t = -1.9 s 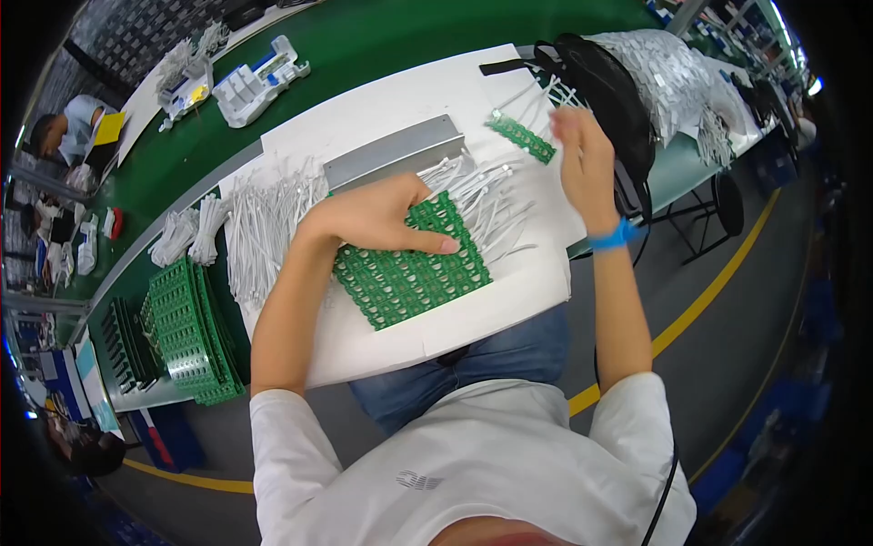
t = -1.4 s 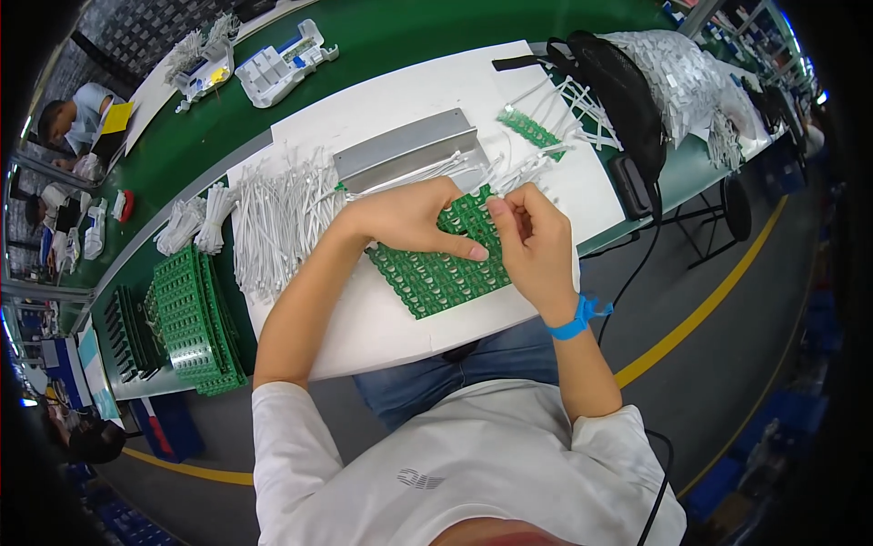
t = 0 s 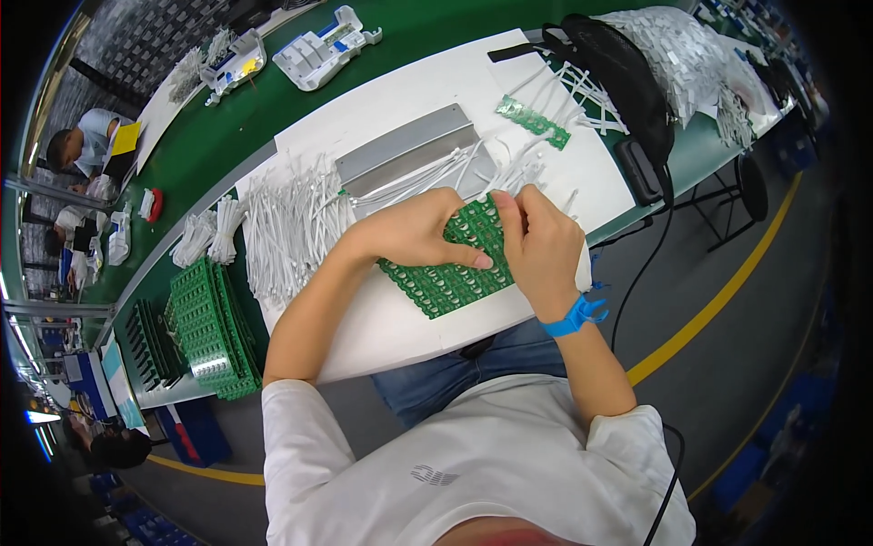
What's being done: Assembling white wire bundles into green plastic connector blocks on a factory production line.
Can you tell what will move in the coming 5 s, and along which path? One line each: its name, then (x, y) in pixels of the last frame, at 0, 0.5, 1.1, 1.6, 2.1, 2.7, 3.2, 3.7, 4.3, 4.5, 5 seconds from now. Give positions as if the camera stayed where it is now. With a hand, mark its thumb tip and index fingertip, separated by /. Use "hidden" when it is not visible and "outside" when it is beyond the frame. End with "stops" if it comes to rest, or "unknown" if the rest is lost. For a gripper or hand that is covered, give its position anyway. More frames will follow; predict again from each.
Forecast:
green circuit board panel with white wires: (453, 259) (459, 267) (455, 267) (470, 269) (428, 241) (421, 239) (439, 256) (456, 274) (476, 300) (465, 301) (448, 238)
green circuit strip with white wires: hidden hidden hidden (520, 234) (699, 198) (519, 105) stops
green circuit strip with white wires: hidden hidden hidden hidden hidden hidden hidden hidden (506, 256) (536, 247) (639, 195)
left hand: (486, 273)/(463, 259) (491, 280)/(465, 262) (489, 279)/(466, 263) (506, 279)/(492, 267) (456, 246)/(437, 219) (438, 226)/(444, 189) (470, 239)/(477, 147) (479, 272)/(453, 258) (489, 305)/(459, 287) (476, 311)/(460, 293) (452, 248)/(448, 212)
right hand: (495, 198)/(519, 225) (504, 204)/(510, 240) (510, 212)/(501, 236) (524, 197)/(505, 238) (724, 150)/(697, 169) (545, 81)/(550, 90) (470, 214)/(491, 212) (496, 213)/(508, 219) (501, 207)/(497, 241) (538, 188)/(511, 233) (627, 121)/(634, 182)

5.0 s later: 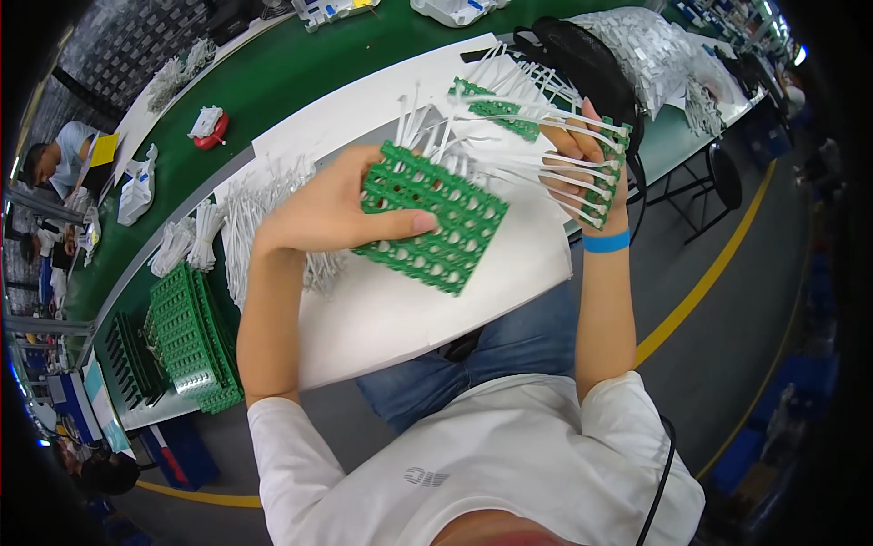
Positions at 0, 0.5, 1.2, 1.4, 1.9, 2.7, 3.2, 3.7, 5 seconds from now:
green circuit board panel with white wires: (431, 218) (419, 197) (448, 230) (441, 258) (443, 266) (446, 283) (404, 272) (426, 259) (433, 248)
green circuit strip with white wires: (606, 175) (606, 92) (470, 107) (470, 107) (470, 107) (470, 107) (470, 107) hidden hidden
green circuit strip with white wires: hidden hidden hidden hidden hidden (464, 258) (631, 220) (467, 103) (460, 111)
left hand: (437, 225)/(429, 196) (411, 210)/(421, 166) (452, 235)/(441, 230) (454, 267)/(429, 256) (449, 292)/(427, 277) (447, 307)/(436, 291) (406, 280)/(400, 263) (425, 273)/(431, 262) (428, 260)/(437, 252)
right hand: (589, 108)/(600, 161) (618, 41)/(600, 72) (455, 194)/(475, 191) (450, 204)/(465, 208) (457, 209)/(465, 226) (448, 223)/(451, 244) (607, 149)/(591, 176) (482, 59)/(499, 64) (515, 147)/(507, 154)

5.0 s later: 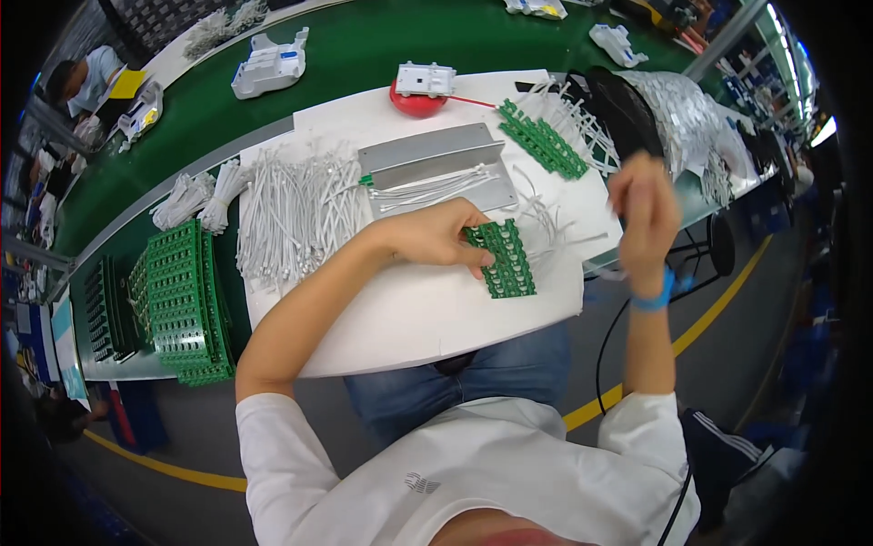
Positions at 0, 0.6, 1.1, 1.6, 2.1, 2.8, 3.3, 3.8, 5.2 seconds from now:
green circuit board panel with white wires: (501, 257) (497, 278) (497, 282) (505, 309) (509, 274) (472, 253) (491, 234) (491, 238) (464, 258)
green circuit strip with white wires: hidden hidden hidden (531, 284) (708, 163) (531, 135) stops
left hand: (495, 267)/(501, 262) (491, 302)/(480, 298) (503, 308)/(496, 303) (509, 325)/(499, 316) (517, 278)/(516, 283) (431, 278)/(494, 239) (502, 246)/(503, 245) (503, 252)/(515, 252) (470, 273)/(478, 264)
right hand: (621, 181)/(608, 185) (514, 247)/(527, 257) (508, 253)/(519, 259) (532, 237)/(521, 260) (722, 129)/(702, 120) (538, 208)/(508, 218) (523, 223)/(516, 221) (509, 315)/(508, 297) (504, 225)/(503, 246)

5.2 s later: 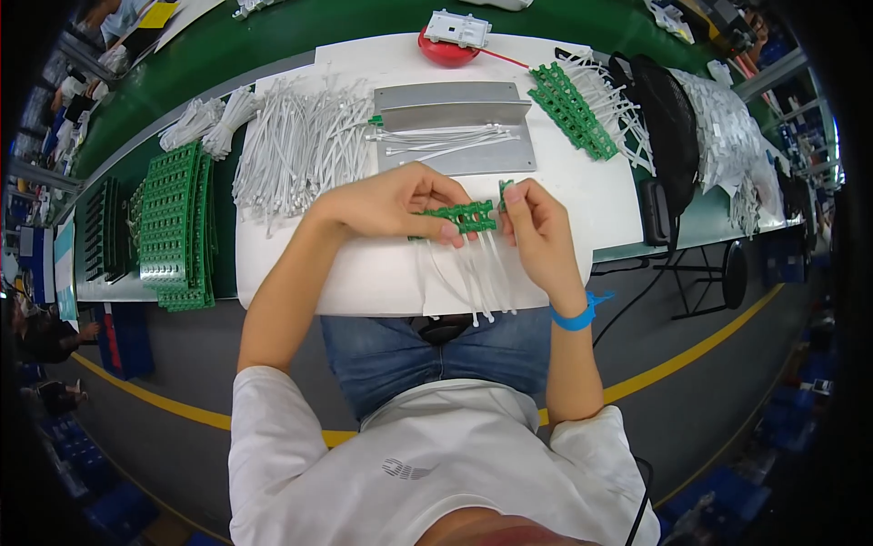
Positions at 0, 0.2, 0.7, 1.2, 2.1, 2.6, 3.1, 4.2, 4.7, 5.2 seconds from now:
green circuit board panel with white wires: (457, 218) (405, 207) (375, 189) (419, 268) (339, 243) (396, 306) (396, 311) (361, 342) (385, 314) (380, 298)
small green circuit piece with white wire: (506, 192) (503, 171) (465, 173) (455, 147) (452, 161) (469, 175) (426, 212) stops
small green circuit piece with white wire: hidden hidden hidden hidden hidden hidden hidden (432, 306) (503, 188) (465, 188)
left hand: (460, 236)/(472, 228) (399, 220)/(420, 215) (362, 184)/(390, 189) (410, 271)/(438, 270) (344, 237)/(377, 216) (400, 297)/(416, 294) (398, 323)/(405, 324) (377, 342)/(381, 331) (394, 321)/(399, 300) (393, 306)/(394, 281)
right hand: (510, 191)/(506, 214) (502, 180)/(508, 195) (479, 186)/(492, 180) (473, 162)/(477, 142) (486, 188)/(477, 167) (494, 187)/(488, 168) (423, 296)/(431, 296) (440, 303)/(458, 330) (500, 189)/(517, 170) (464, 237)/(468, 222)

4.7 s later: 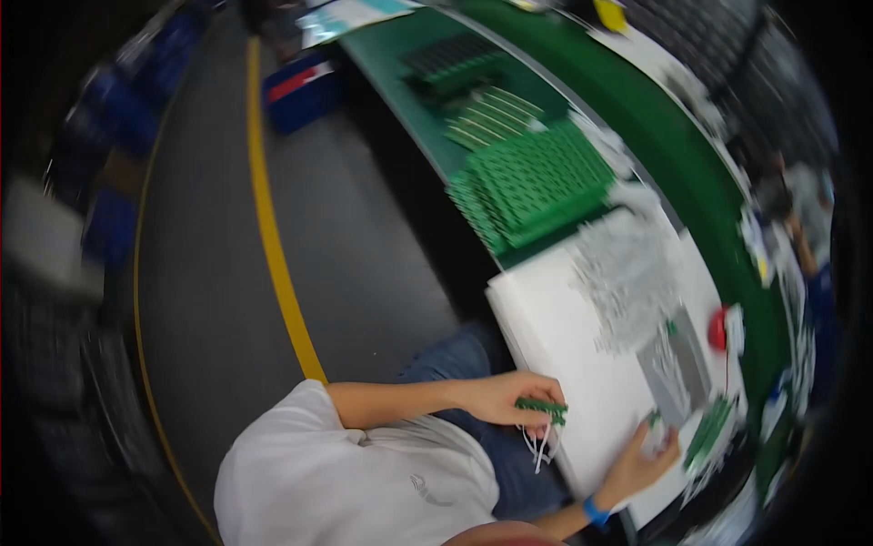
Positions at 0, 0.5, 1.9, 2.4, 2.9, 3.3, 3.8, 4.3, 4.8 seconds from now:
green circuit board panel with white wires: (542, 408) (550, 397) (557, 356) (499, 259) (553, 403) (547, 407) (553, 374) (571, 407) (572, 414)
small green circuit piece with white wire: (652, 426) (646, 405) hidden hidden hidden hidden hidden hidden hidden
small green circuit piece with white wire: hidden hidden (652, 390) (651, 393) (634, 394) (634, 394) hidden hidden hidden
small green circuit piece with white wire: hidden hidden hidden hidden hidden (558, 421) (640, 388) (635, 393) (635, 393)
left hand: (544, 420)/(557, 412) (552, 411)/(568, 400) (562, 362)/(577, 357) (508, 279)/(511, 246) (552, 414)/(551, 410) (548, 424)/(547, 427) (562, 381)/(567, 381) (567, 412)/(573, 408) (561, 427)/(575, 421)
right hand: (649, 424)/(665, 425) (612, 424)/(623, 419) (648, 389)/(639, 406) (651, 387)/(642, 406) (574, 406)/(565, 426) (565, 414)/(560, 435) (640, 381)/(635, 407) (590, 417)/(585, 428) (584, 425)/(569, 436)

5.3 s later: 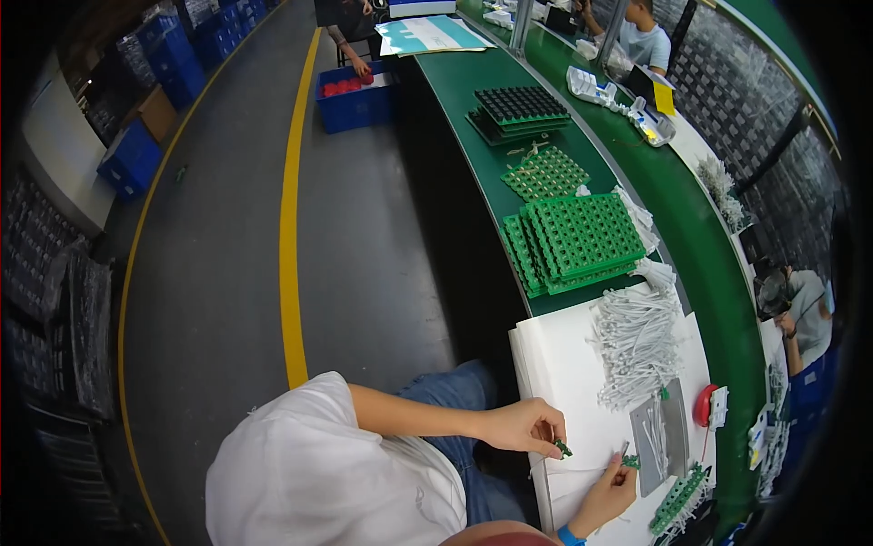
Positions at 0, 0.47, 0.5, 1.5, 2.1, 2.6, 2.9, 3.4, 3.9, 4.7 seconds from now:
green circuit board panel with white wires: (562, 448) (567, 460) (568, 460) (538, 469) (614, 438) (629, 460) hidden hidden hidden hidden
left hand: (556, 456)/(559, 449) (561, 464)/(566, 461) (560, 466)/(565, 463) (527, 479)/(525, 478) (607, 451)/(608, 447) (617, 460)/(637, 450) (632, 453)/(638, 449) (607, 472)/(624, 460) (606, 470)/(616, 462) (468, 333)/(477, 203)
right hand: (625, 458)/(614, 480) (576, 469)/(567, 476) (573, 469)/(563, 478) (548, 472)/(532, 486) (629, 487)/(615, 498) (635, 490)/(643, 496) (628, 487)/(644, 491) (618, 490)/(628, 493) (617, 478)/(631, 476) (625, 474)/(638, 472)

